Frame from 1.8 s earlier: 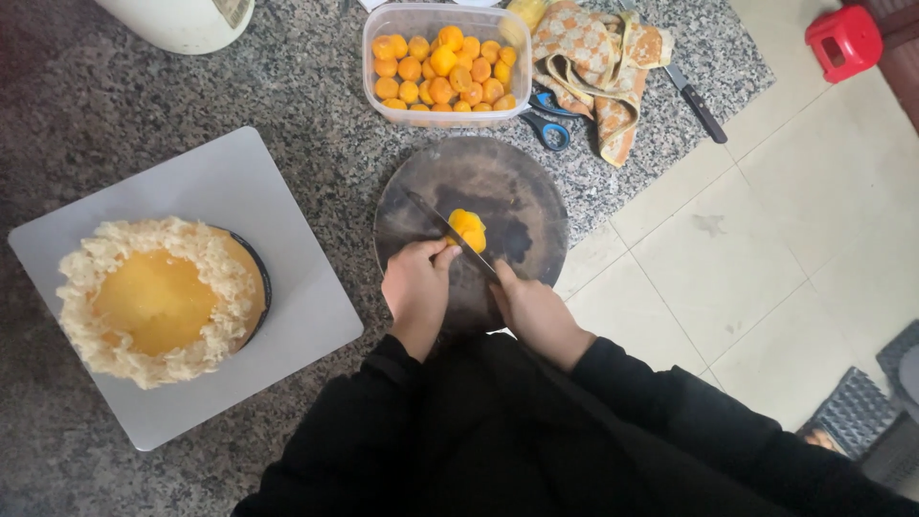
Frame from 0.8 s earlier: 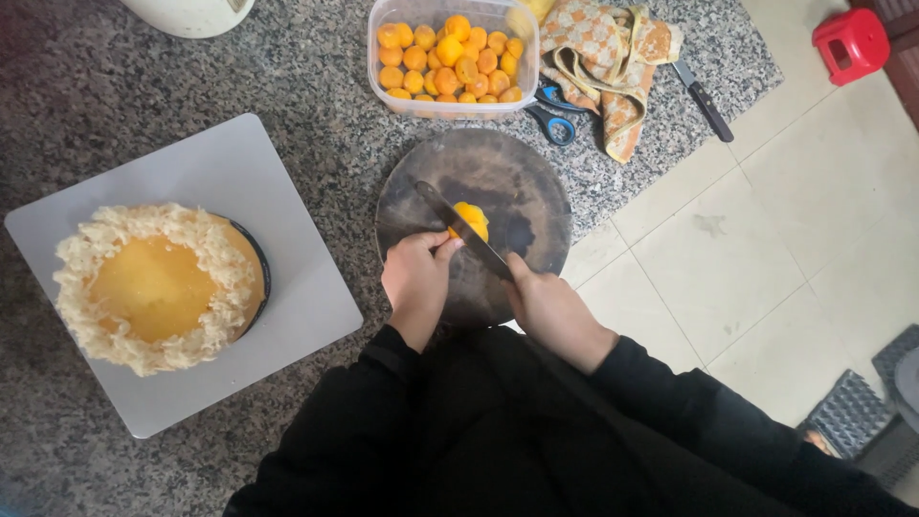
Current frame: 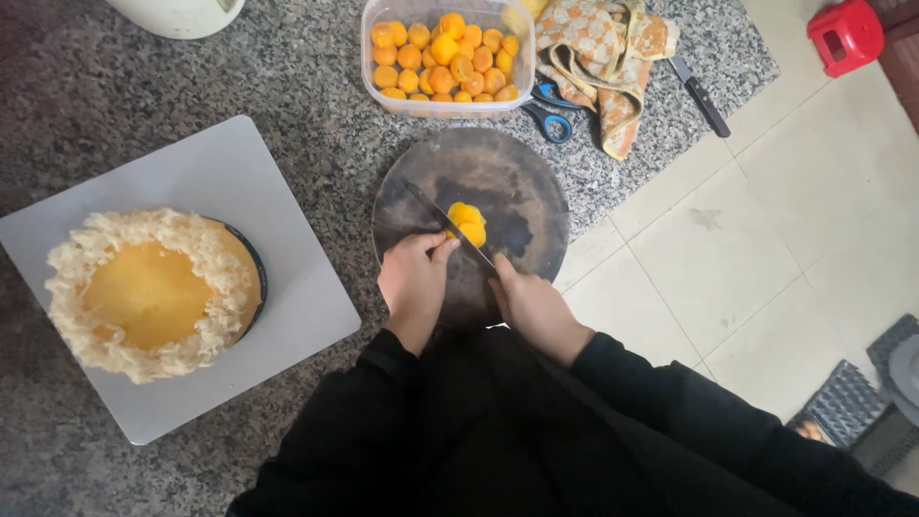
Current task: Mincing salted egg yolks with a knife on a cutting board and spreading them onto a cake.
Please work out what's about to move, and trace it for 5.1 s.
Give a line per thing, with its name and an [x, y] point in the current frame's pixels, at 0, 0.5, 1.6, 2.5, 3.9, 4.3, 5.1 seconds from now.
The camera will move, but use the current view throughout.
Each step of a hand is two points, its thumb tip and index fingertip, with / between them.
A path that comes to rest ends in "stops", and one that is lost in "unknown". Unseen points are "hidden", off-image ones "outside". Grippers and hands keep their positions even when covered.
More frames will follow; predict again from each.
large kitchen knife: [462, 240] [471, 241] [481, 239] [471, 244] [481, 239] [481, 241] [473, 247]
right hand: [490, 285]/[494, 266] [503, 291]/[506, 269] [510, 289]/[515, 276] [505, 294]/[507, 268] [509, 287]/[514, 273] [508, 289]/[512, 270] [505, 291]/[508, 266]

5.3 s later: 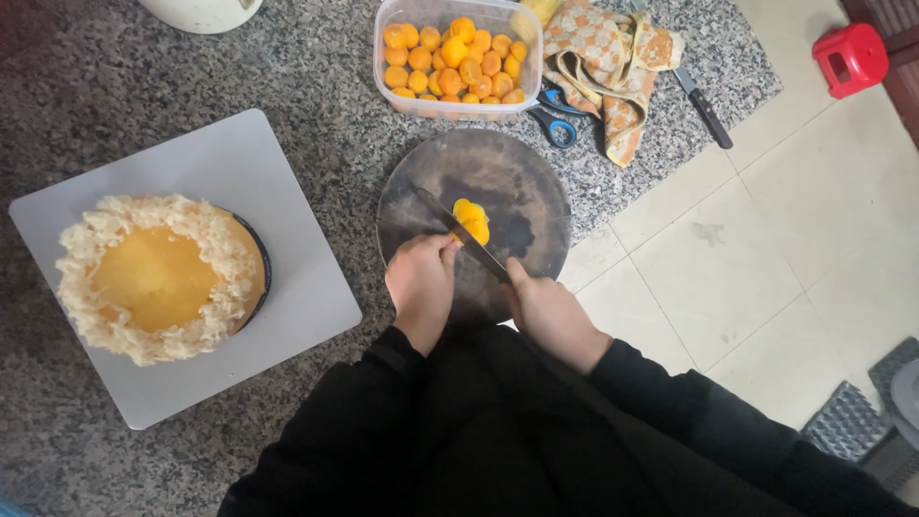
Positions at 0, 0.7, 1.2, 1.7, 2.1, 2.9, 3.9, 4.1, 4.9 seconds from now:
large kitchen knife: [471, 243] [475, 243] [478, 243] [480, 243] [475, 245] [502, 242] [547, 253] [546, 229] [542, 236]
left hand: [459, 244]/[452, 242] [459, 246]/[452, 241] [459, 245]/[453, 240] [461, 244]/[453, 242] [458, 245]/[452, 243] [451, 248]/[445, 234] [462, 236]/[456, 220] [490, 241]/[469, 202] [471, 235]/[470, 223]
right hand: [505, 293]/[509, 269] [501, 289]/[508, 270] [508, 290]/[513, 268] [508, 288]/[511, 265] [501, 289]/[506, 265] [522, 278]/[530, 270] [566, 306]/[564, 286] [561, 289]/[554, 279] [555, 285]/[544, 283]

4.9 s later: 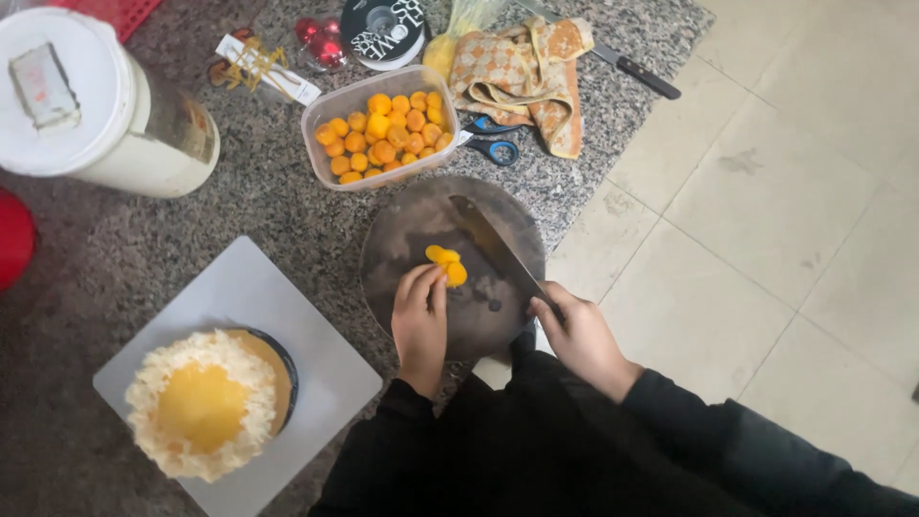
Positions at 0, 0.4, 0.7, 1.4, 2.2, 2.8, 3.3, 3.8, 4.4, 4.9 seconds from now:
large kitchen knife: [507, 258] [529, 284] [538, 281] [530, 267] [471, 272] [471, 277] [470, 275] [464, 267] [470, 277] [468, 274]
left hand: [442, 281]/[439, 270] [453, 277]/[451, 263] [458, 282]/[453, 262] [440, 266]/[430, 252] [445, 274]/[443, 263] [441, 281]/[445, 284] [439, 278]/[442, 271] stops
right hand: [535, 300]/[526, 301] [550, 340]/[542, 336] [562, 339]/[553, 333] [554, 321]/[547, 314] [512, 314]/[492, 286] [512, 317]/[489, 291] [516, 316]/[493, 289] [506, 301]/[483, 280] [520, 317]/[495, 292] [513, 312]/[486, 285]

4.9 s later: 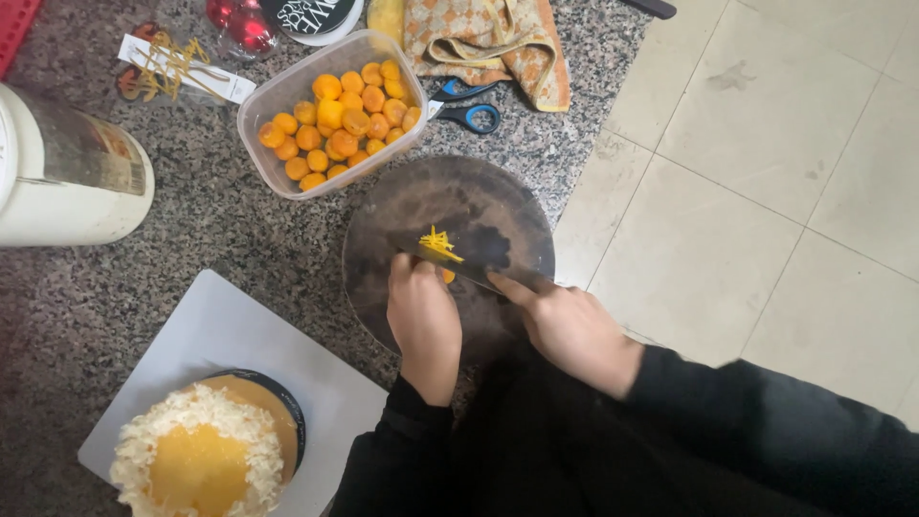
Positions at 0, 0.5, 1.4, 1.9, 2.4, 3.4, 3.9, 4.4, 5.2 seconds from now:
large kitchen knife: [468, 271] [458, 264] [455, 263] [450, 262] [448, 263] [448, 266] [470, 283] [454, 268] [464, 268]
right hand: [528, 306]/[491, 279] [517, 293]/[485, 271] [512, 291]/[484, 272] [508, 289]/[478, 271] [502, 288]/[476, 271] [502, 289]/[477, 275] [522, 318]/[500, 291] [513, 299]/[489, 277] [507, 296]/[496, 276]

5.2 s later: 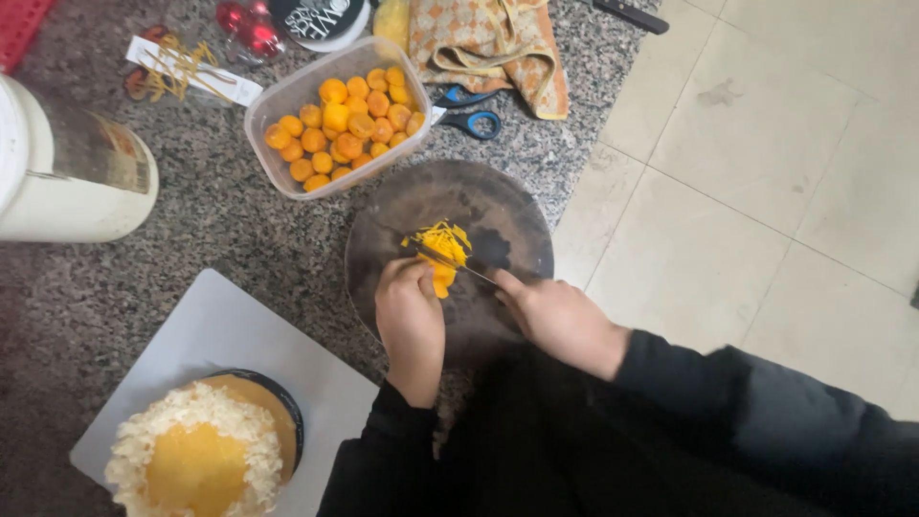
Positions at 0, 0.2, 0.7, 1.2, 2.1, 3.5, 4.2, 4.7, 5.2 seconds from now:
large kitchen knife: [465, 269] [470, 281] [466, 283] [471, 282] [469, 286] stops
right hand: [508, 295]/[496, 277] [526, 309]/[503, 289] [528, 313]/[505, 292] [524, 309]/[506, 290] [517, 308]/[504, 296] [518, 313]/[506, 304] [511, 309]/[501, 297] stops

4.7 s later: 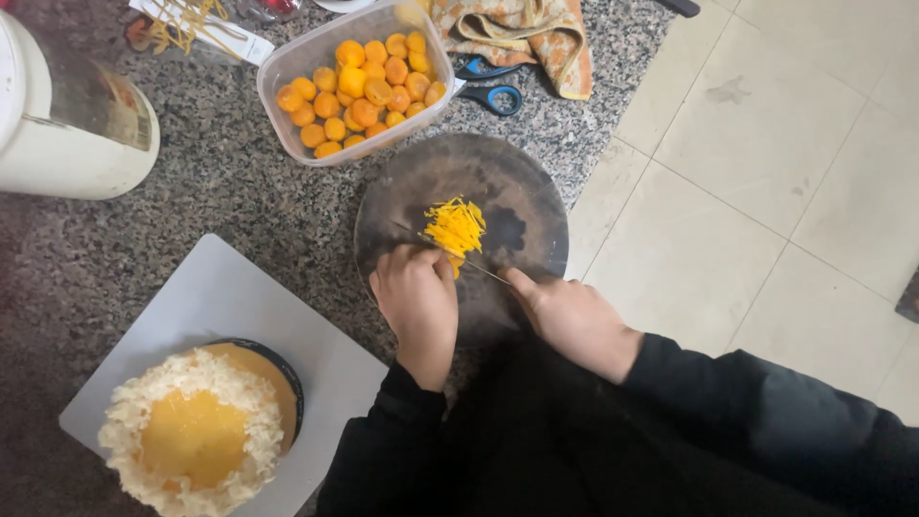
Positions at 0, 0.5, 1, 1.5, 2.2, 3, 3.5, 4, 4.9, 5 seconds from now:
left hand: [443, 260]/[441, 255] [439, 262]/[437, 258] [436, 263]/[433, 258] [457, 279]/[439, 268] [454, 278]/[436, 266] [448, 275]/[442, 271] [435, 276]/[431, 274] [429, 270]/[421, 265] [448, 253]/[442, 248] [447, 253]/[443, 250]

